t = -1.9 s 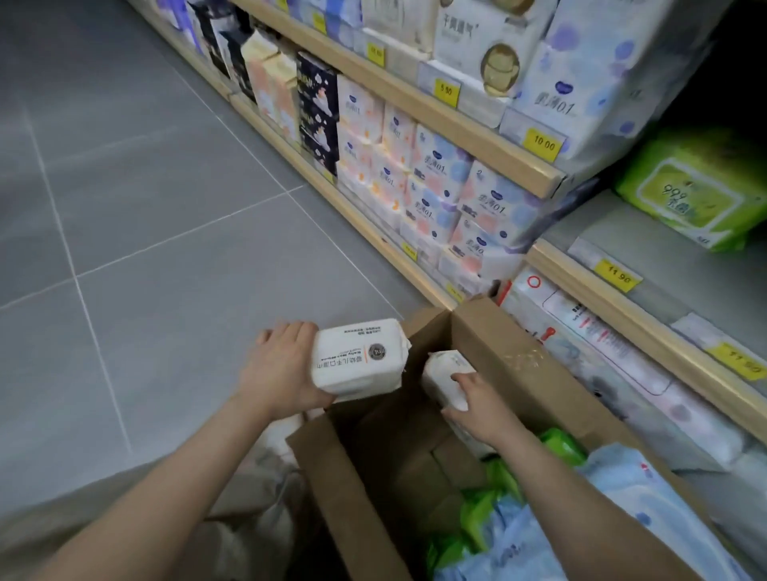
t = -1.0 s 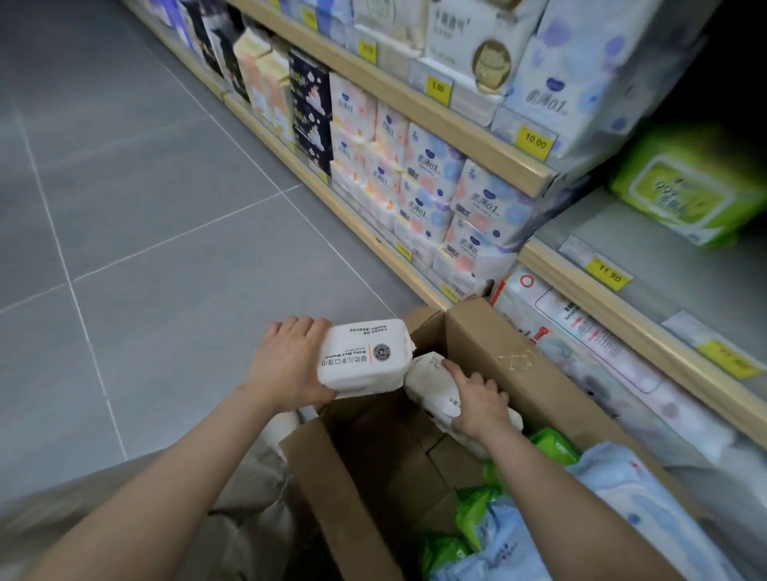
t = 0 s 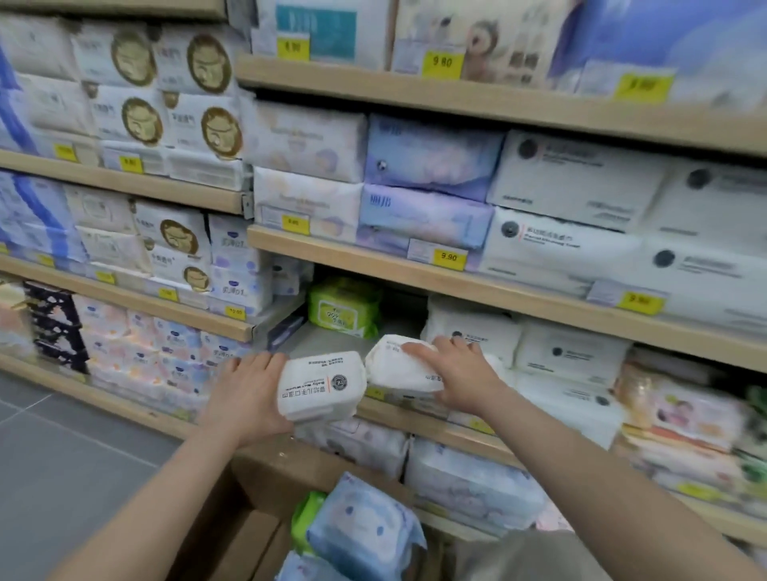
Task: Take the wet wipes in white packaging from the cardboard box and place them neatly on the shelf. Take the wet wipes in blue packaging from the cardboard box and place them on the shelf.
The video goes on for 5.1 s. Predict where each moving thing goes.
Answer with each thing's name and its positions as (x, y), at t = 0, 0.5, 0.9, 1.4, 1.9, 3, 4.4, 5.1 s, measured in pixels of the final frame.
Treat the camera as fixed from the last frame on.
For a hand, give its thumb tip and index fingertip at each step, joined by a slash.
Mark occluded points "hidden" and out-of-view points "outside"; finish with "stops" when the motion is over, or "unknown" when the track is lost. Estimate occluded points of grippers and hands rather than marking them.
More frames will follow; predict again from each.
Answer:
white wet wipes pack: (312, 387) (346, 382) (355, 398) (423, 404) (471, 404) (581, 378) (571, 377) (571, 377)
white wet wipes pack: (419, 368) (464, 346) (465, 344) (472, 345) (472, 345) (464, 349) (471, 347) (471, 347)
blue wet wipes pack: (309, 570) (309, 570) (309, 570) (309, 570) (309, 570) (309, 570) (309, 570) outside
left hand: (293, 433)/(282, 377) (329, 419)/(325, 370) (342, 434)/(339, 385) (406, 439)/(404, 384) (458, 436)/(456, 377) (497, 395)/(505, 344) (291, 532)/(298, 495) outside/(346, 573)
right hand: (430, 384)/(405, 337) (480, 384)/(469, 330) (475, 392)/(471, 332) (435, 436)/(431, 367) (491, 449)/(482, 367) (592, 413)/(583, 363) (361, 506)/(371, 464) (362, 565)/(368, 483)

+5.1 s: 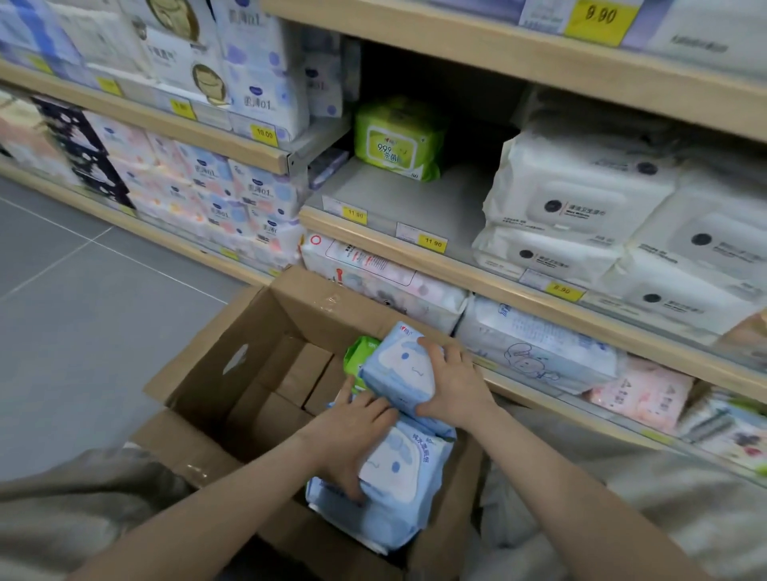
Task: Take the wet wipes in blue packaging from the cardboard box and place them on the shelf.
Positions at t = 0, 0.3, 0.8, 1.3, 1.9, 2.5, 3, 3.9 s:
blue wet wipes pack: (410, 376) (422, 353) (393, 219) (413, 185) (439, 180) (453, 177) (454, 163) (454, 163)
blue wet wipes pack: (391, 465) (351, 414) (249, 276) (259, 219) (276, 230) (290, 223) (350, 237) (406, 235)
left hand: (367, 499)/(397, 412) (333, 447)/(349, 364) (246, 322)/(238, 248) (257, 262)/(241, 196) (269, 273)/(256, 210) (283, 262)/(271, 203) (334, 269)/(338, 209) (380, 268)/(406, 203)
right hand: (413, 408)/(423, 338) (426, 390)/(428, 316) (392, 248)/(393, 180) (424, 216)/(411, 160) (439, 200)/(416, 161) (437, 193)/(424, 160) (366, 230)/(379, 196) (411, 266)/(416, 221)

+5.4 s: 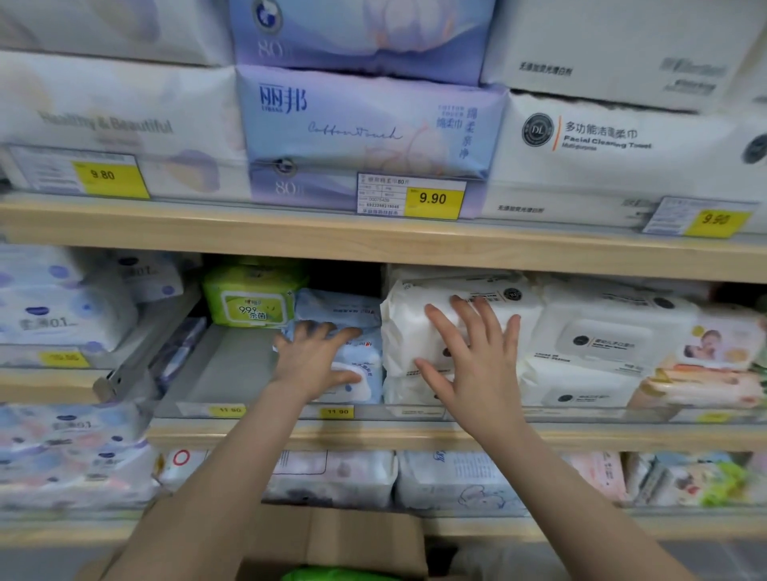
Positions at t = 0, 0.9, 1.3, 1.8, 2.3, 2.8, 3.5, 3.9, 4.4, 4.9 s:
blue wet wipes pack: hidden outside outside outside outside outside outside outside (69, 510) (242, 321)
blue wet wipes pack: hidden outside outside outside outside outside outside outside (289, 506) (366, 499)
left hand: (361, 371)/(355, 324) (279, 566)/(285, 509) outside outside outside outside outside outside/(79, 523) (120, 519)/(91, 426) (262, 353)/(230, 284)
right hand: (420, 353)/(434, 307) (380, 532)/(376, 459) outside outside outside outside outside outside/(312, 487) (312, 502)/(311, 422) (378, 517)/(368, 438)

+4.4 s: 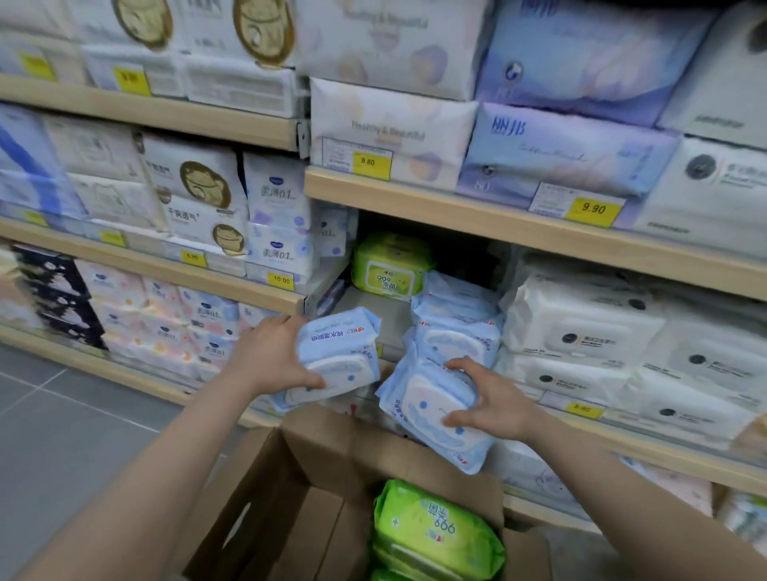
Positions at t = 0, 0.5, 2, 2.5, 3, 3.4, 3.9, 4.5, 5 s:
blue wet wipes pack: (328, 357) (435, 271) (478, 270) stops
blue wet wipes pack: (436, 407) (485, 426) (484, 383) (496, 382) (487, 395) (471, 368) (465, 292) stops
left hand: (326, 384)/(309, 325) (423, 303)/(408, 250) (469, 417)/(423, 343) (482, 443)/(465, 351) (452, 440)/(474, 340) (448, 403)/(460, 322) (467, 309)/(476, 247) (476, 320)/(495, 257) (470, 305)/(490, 262)
right hand: (443, 417)/(445, 364) (488, 446)/(484, 390) (495, 404)/(513, 352) (513, 400)/(553, 299) (503, 449)/(517, 342) (503, 404)/(514, 337) (546, 327)/(549, 298) (540, 332)/(551, 300) (541, 333)/(547, 300)

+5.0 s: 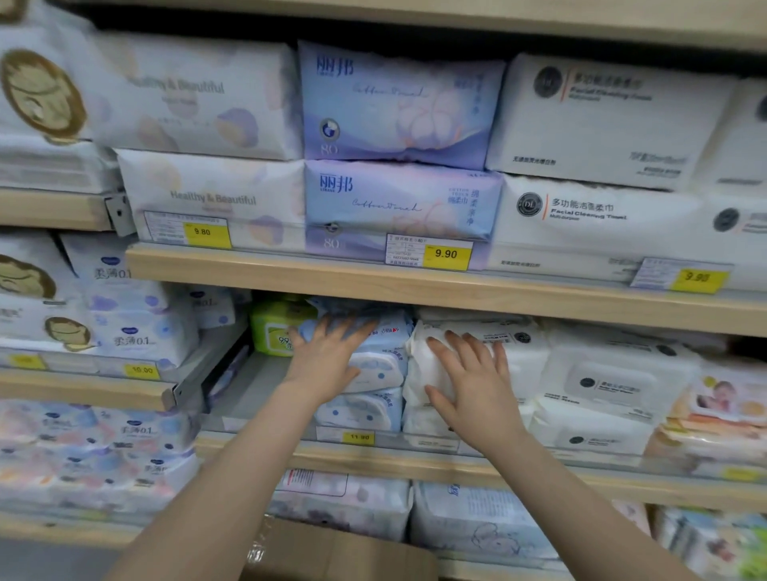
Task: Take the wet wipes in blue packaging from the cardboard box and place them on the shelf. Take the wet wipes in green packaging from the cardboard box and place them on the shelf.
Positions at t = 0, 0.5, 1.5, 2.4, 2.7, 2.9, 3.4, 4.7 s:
green wet wipes pack: hidden hidden outside outside outside outside outside (16, 538)
green wet wipes pack: hidden hidden hidden hidden outside outside outside (210, 448)
left hand: (360, 364)/(373, 314) (369, 359)/(372, 311) outside outside outside outside outside (36, 578)/(19, 483)
right hand: (430, 387)/(434, 346) (426, 379)/(428, 333) outside outside outside outside outside (227, 472)/(223, 394)

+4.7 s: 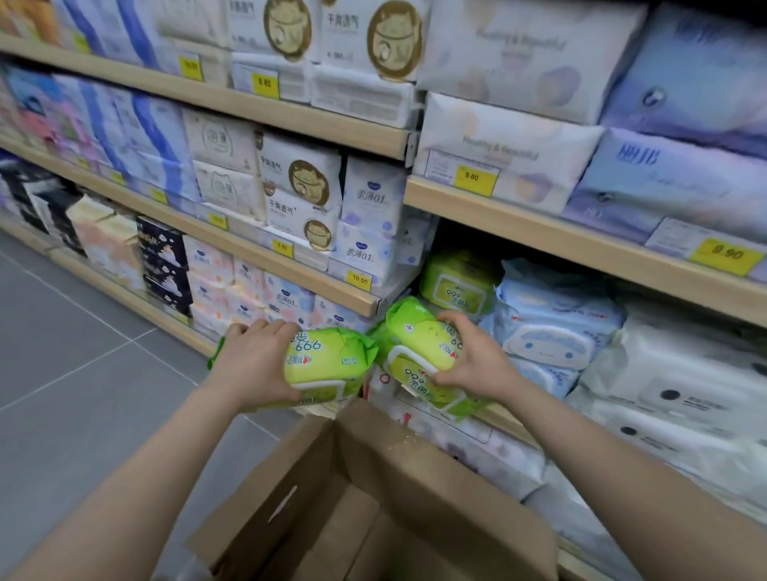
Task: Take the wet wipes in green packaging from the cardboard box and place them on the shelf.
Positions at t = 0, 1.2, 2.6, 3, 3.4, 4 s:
green wet wipes pack: (300, 364) (291, 375) (292, 375) (320, 356) (353, 366) (394, 357)
green wet wipes pack: (431, 356) (419, 317) (441, 301) (448, 293) (446, 280) (446, 280)
left hand: (312, 394)/(300, 330) (305, 399)/(295, 339) (310, 398)/(295, 348) (335, 377)/(322, 327) (366, 391)/(360, 339) (370, 386)/(374, 327)
right hand: (430, 380)/(435, 319) (440, 333)/(419, 285) (436, 330)/(407, 299) (419, 312)/(411, 286) (388, 358)/(395, 319) (421, 387)/(417, 324)

